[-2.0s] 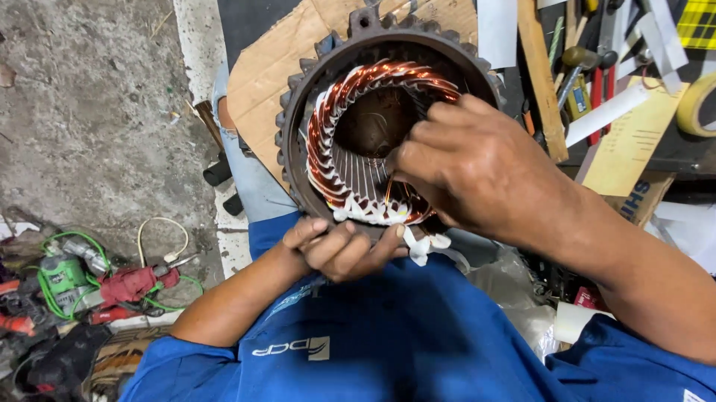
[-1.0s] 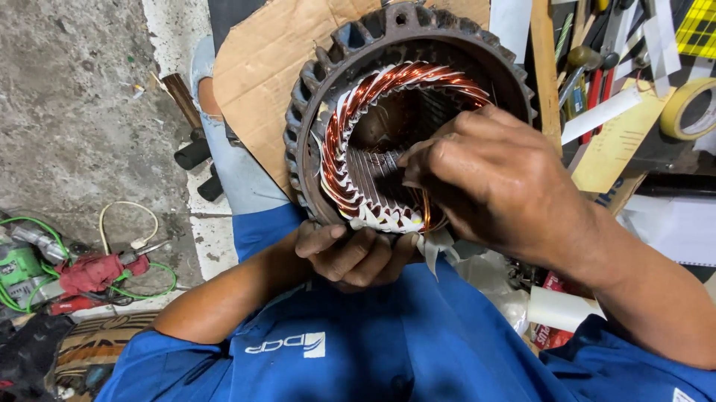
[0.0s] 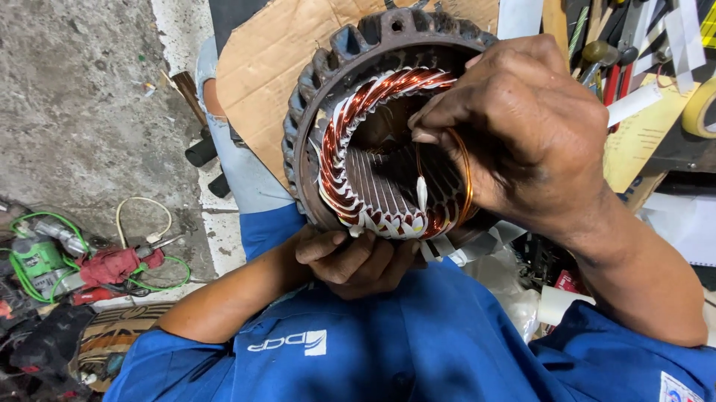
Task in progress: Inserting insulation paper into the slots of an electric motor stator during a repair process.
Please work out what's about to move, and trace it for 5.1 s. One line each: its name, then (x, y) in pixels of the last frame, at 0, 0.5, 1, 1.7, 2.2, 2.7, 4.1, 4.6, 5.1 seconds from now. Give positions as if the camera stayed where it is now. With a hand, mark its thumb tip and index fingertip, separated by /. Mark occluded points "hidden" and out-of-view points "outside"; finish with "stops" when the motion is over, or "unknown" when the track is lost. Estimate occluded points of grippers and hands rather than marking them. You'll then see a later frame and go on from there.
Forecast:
motor stator with copper windings: (401, 134) (401, 132) (398, 132) (402, 134) (399, 201) (392, 199) (395, 192) (396, 206) (391, 207)
long white binding tape: (422, 193) (442, 194) (449, 191) (430, 157) (494, 157) (459, 249) (453, 205) (456, 189) (417, 217)
copper wire lacing needle: (463, 162) (475, 166) (474, 171) (550, 125) hidden hidden hidden hidden hidden
left hand: (410, 241)/(410, 239) (412, 249)/(413, 244) (411, 243)/(415, 244) (410, 244)/(417, 235) (412, 323)/(400, 295) (392, 268)/(391, 265) (396, 255)/(380, 263) (390, 269)/(384, 275) (389, 270)/(380, 279)
right hand: (414, 129)/(436, 125) (431, 124)/(450, 127) (431, 117)/(455, 134) (441, 128)/(452, 133) (440, 246)/(438, 230) (547, 209)/(514, 183) (450, 212)/(424, 193) (444, 209)/(437, 210) (479, 215)/(463, 212)

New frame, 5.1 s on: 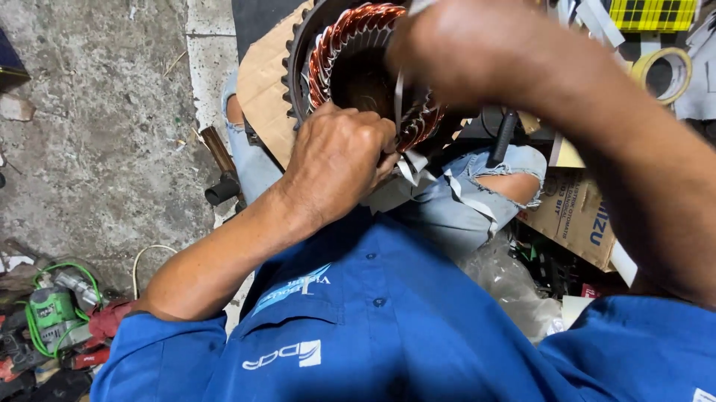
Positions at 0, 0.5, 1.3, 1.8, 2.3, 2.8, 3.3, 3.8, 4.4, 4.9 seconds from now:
long white binding tape: (399, 98) (399, 112) (427, 67) (406, 88) (404, 59) (390, 30) (376, 7) (394, 113) (381, 80) (366, 70)
left hand: (385, 150)/(378, 155) (382, 149)/(377, 150) (388, 155)/(381, 155) (386, 153)/(380, 154) (384, 151)/(378, 156) (385, 154)/(380, 153) (388, 156)/(379, 156) (379, 96)/(368, 102) (385, 58)/(371, 76) (368, 19)/(378, 30)
right hand: (444, 78)/(432, 83) (423, 87)/(413, 89) (453, 50)/(407, 35) (429, 69)/(380, 48) (395, 25)/(432, 34) (381, 56)/(399, 70) (357, 32)/(382, 59) (349, 22)/(383, 52) (337, 4)/(345, 2) outside/(556, 1)

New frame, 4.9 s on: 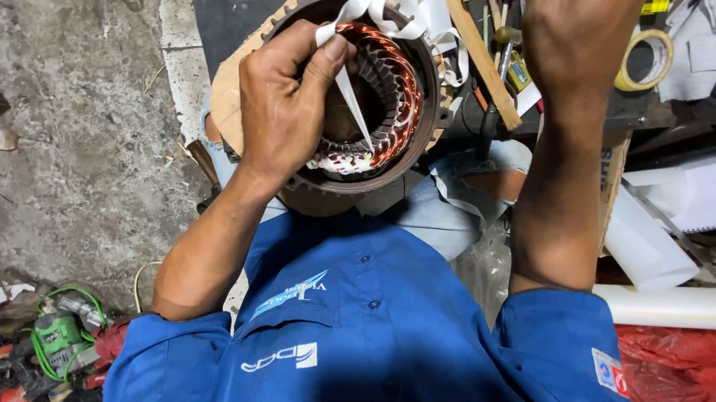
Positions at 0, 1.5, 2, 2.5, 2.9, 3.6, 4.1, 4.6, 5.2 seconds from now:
small mallet with black handle: (508, 36) (400, 199) (394, 182) (355, 188) (379, 159) (378, 168) (478, 75) hidden hidden
left hand: (348, 47)/(359, 54) (350, 38)/(335, 70) (351, 37)/(325, 78) (350, 37)/(328, 71) (347, 40)/(336, 55) (349, 45)/(343, 48) (344, 41)/(343, 35) (345, 42)/(346, 40) (345, 49)/(342, 58)
right hand: outside/(542, 10) (456, 198)/(447, 188) (471, 194)/(460, 182) (446, 195)/(426, 194) (475, 188)/(455, 165) (472, 214)/(448, 172) (501, 123)/(507, 95) (431, 154)/(424, 147) (439, 166)/(415, 163)

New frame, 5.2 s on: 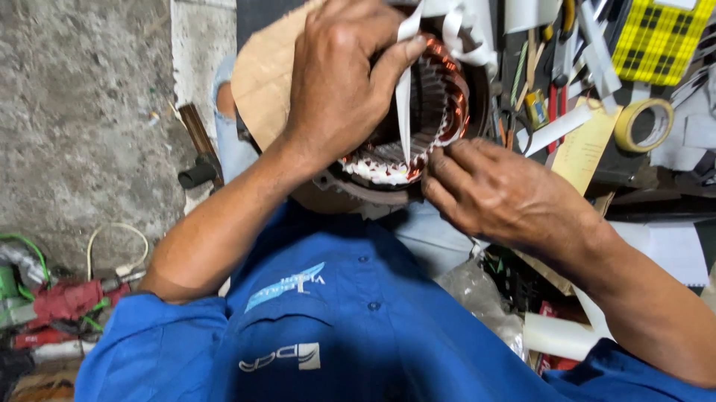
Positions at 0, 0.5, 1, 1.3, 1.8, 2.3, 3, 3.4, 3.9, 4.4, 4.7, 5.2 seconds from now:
motor stator with copper windings: (397, 106) (397, 106) (397, 106) (397, 106) (397, 106) (397, 106) (397, 106) (397, 106) (393, 94) (388, 94) (388, 91) (394, 93)
long white binding tape: (404, 98) (402, 98) (410, 100) (412, 97) (411, 98) (406, 108) (398, 97) (408, 89) (447, 64) (453, 75) (454, 101) (458, 137)
left hand: (417, 42)/(408, 51) (412, 51)/(409, 52) (420, 47)/(393, 78) (420, 46)/(392, 80) (416, 48)/(408, 57) (419, 49)/(421, 50) (417, 47)/(416, 48) (427, 58)/(426, 56) (421, 137)/(416, 132) (409, 159)/(398, 159) (410, 177)/(401, 170) (409, 174)/(408, 174)
right hand: (463, 178)/(442, 170) (456, 172)/(452, 177) (446, 179)/(452, 179) (448, 180)/(449, 180) (420, 210)/(424, 179) (460, 181)/(463, 161) (455, 146)/(456, 137) (398, 115)/(413, 124) (440, 97)/(445, 103) (456, 116)/(461, 121) (466, 150)/(463, 146) (459, 210)/(451, 214)

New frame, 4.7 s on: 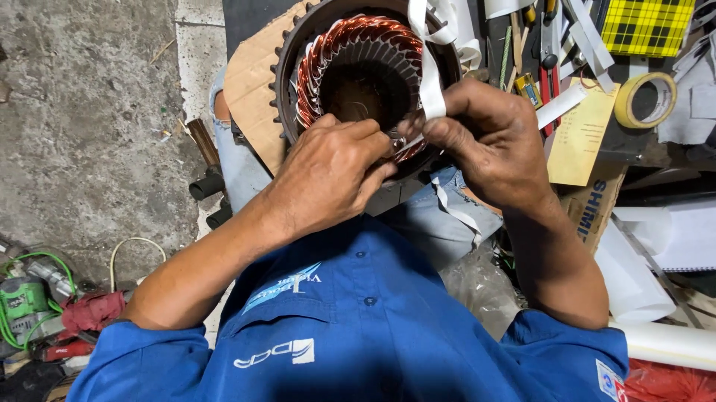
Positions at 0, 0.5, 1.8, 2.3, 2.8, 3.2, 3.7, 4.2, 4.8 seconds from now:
long white binding tape: (431, 89) (440, 125) (441, 127) (442, 129) (469, 176) (457, 44) (457, 44) (457, 44) (440, 29)
left hand: (386, 166)/(376, 161) (384, 163)/(384, 164) (391, 166)/(392, 162) (404, 184)/(404, 155) (405, 177)/(408, 149) (406, 185)/(403, 162) (406, 182)/(400, 162) (400, 184)/(395, 162) (396, 192)/(393, 170)
right hand: (424, 130)/(422, 127) (433, 194)/(428, 199) (439, 198)/(433, 198) (441, 189)/(433, 191) (548, 181)/(545, 178) (467, 107)/(468, 58) (457, 93)/(469, 40) (474, 123)/(486, 64) (465, 26)/(461, 35)

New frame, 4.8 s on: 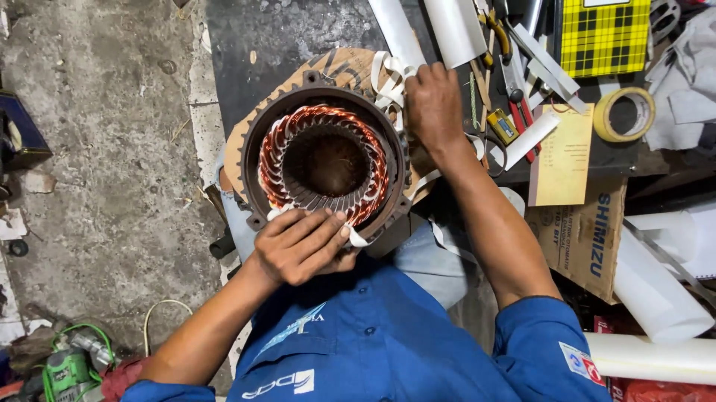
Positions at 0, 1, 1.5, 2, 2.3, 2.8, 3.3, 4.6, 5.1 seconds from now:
motor stator with copper windings: (324, 165) (313, 171) (307, 179) (302, 172) (302, 182) (300, 179) (303, 169) (330, 158) (332, 160)
long white binding tape: (392, 89) hidden hidden (490, 249) (446, 256) (430, 264) (417, 255) (448, 174) (428, 196)
copper wire lacing needle: hidden hidden hidden hidden (427, 311) (315, 283) (338, 298) (399, 210) (364, 223)
left hand: (352, 245)/(347, 226) (341, 252)/(333, 234) (337, 257)/(327, 235) (337, 253)/(327, 233) (329, 289)/(328, 234) (311, 253)/(327, 232) (325, 255)/(331, 227) (346, 231)/(339, 221) (343, 225)/(338, 218)

